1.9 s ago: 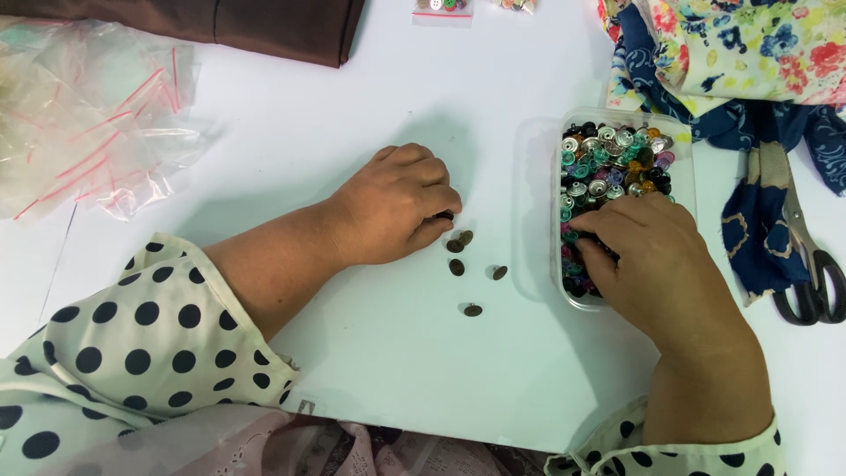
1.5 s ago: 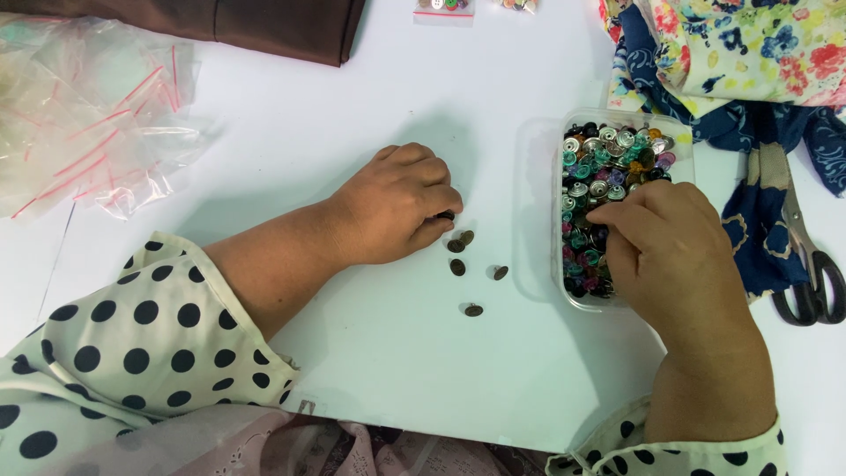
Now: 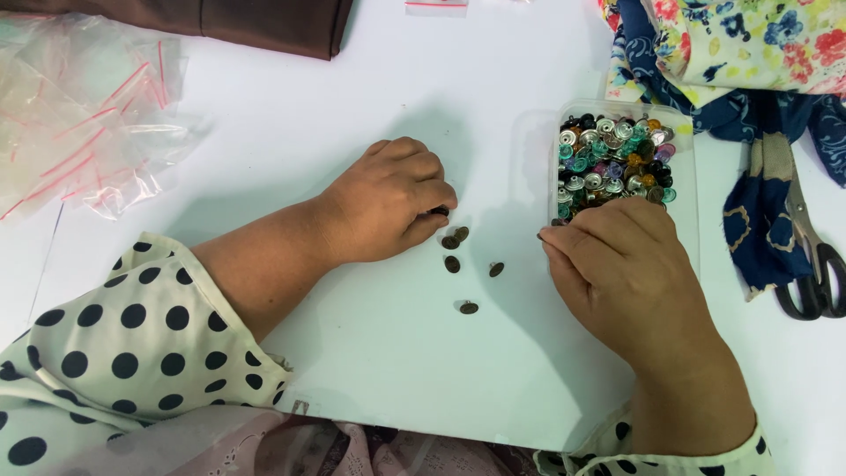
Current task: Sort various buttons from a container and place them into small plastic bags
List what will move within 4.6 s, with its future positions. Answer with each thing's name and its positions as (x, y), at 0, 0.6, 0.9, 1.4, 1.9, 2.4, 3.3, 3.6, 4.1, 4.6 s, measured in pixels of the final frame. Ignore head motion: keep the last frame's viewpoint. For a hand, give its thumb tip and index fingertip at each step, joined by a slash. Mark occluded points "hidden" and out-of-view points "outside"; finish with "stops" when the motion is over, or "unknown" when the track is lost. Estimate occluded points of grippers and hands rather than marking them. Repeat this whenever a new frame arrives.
bronze metal shank button: (541, 237) (534, 276) stops
bronze metal shank button: hidden (551, 219) (551, 216) (502, 214) stops
right hand: (546, 235)/(550, 238) (547, 239)/(549, 238) (552, 237)/(551, 235) (569, 229)/(566, 224) (594, 250)/(588, 218) (618, 218)/(621, 194) (587, 245)/(599, 206) (614, 215)/(616, 197) (595, 257)/(598, 232) (600, 237)/(601, 230)

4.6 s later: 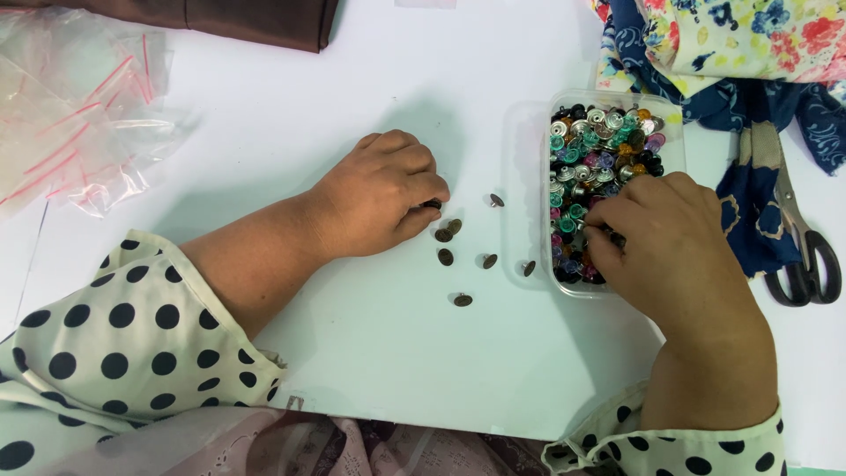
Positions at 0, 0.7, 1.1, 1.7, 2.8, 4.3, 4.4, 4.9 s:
right hand: (594, 229)/(595, 221) (603, 212)/(602, 210) (589, 228)/(586, 204) stops

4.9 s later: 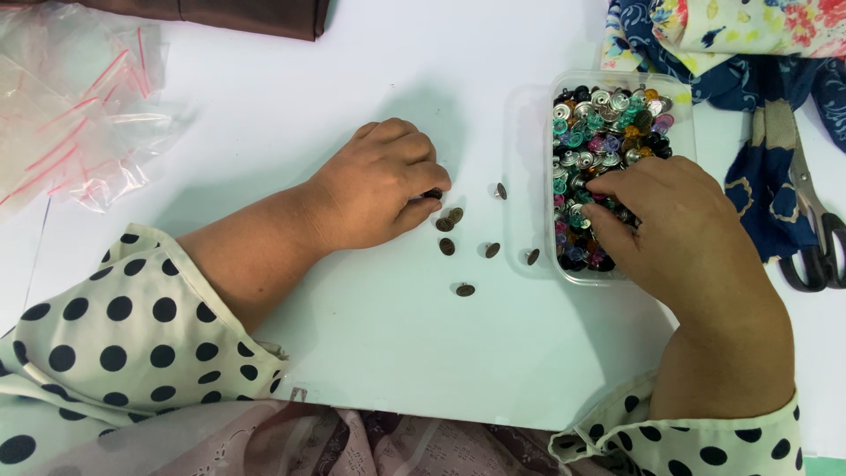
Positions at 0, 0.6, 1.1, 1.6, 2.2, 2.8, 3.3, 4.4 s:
bronze metal shank button: (447, 246) (447, 246) (447, 246) (447, 246) (447, 246) (447, 246) (447, 246) (430, 264)
left hand: (430, 197)/(435, 193) (432, 196)/(435, 191) (433, 197)/(434, 193) (434, 199)/(435, 192) (435, 200)/(436, 189) (440, 201)/(437, 188) (408, 218)/(472, 209) (412, 267)/(427, 253)
right hand: (592, 213)/(592, 185) (583, 216)/(587, 185) (600, 206)/(599, 179) (583, 202)/(583, 177) (532, 252)/(551, 264) (495, 223)/(476, 195) (516, 265)/(480, 234) (465, 287)/(443, 268)

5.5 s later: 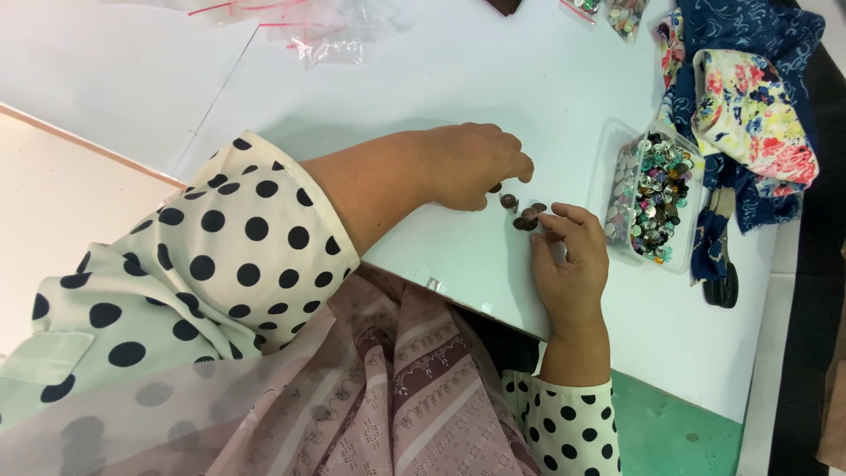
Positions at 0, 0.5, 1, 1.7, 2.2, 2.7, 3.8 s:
left hand: (476, 200)/(515, 179) (490, 204)/(518, 208) (488, 169)/(522, 161) (490, 160)/(512, 155) (496, 186)/(518, 172) (602, 194)/(616, 185) (661, 197)/(662, 190)
right hand: (538, 230)/(542, 216) (554, 226)/(537, 216) (571, 230)/(557, 217) (565, 233)/(552, 215) (682, 206)/(676, 195) (707, 170)/(699, 160) (735, 172)/(730, 172)

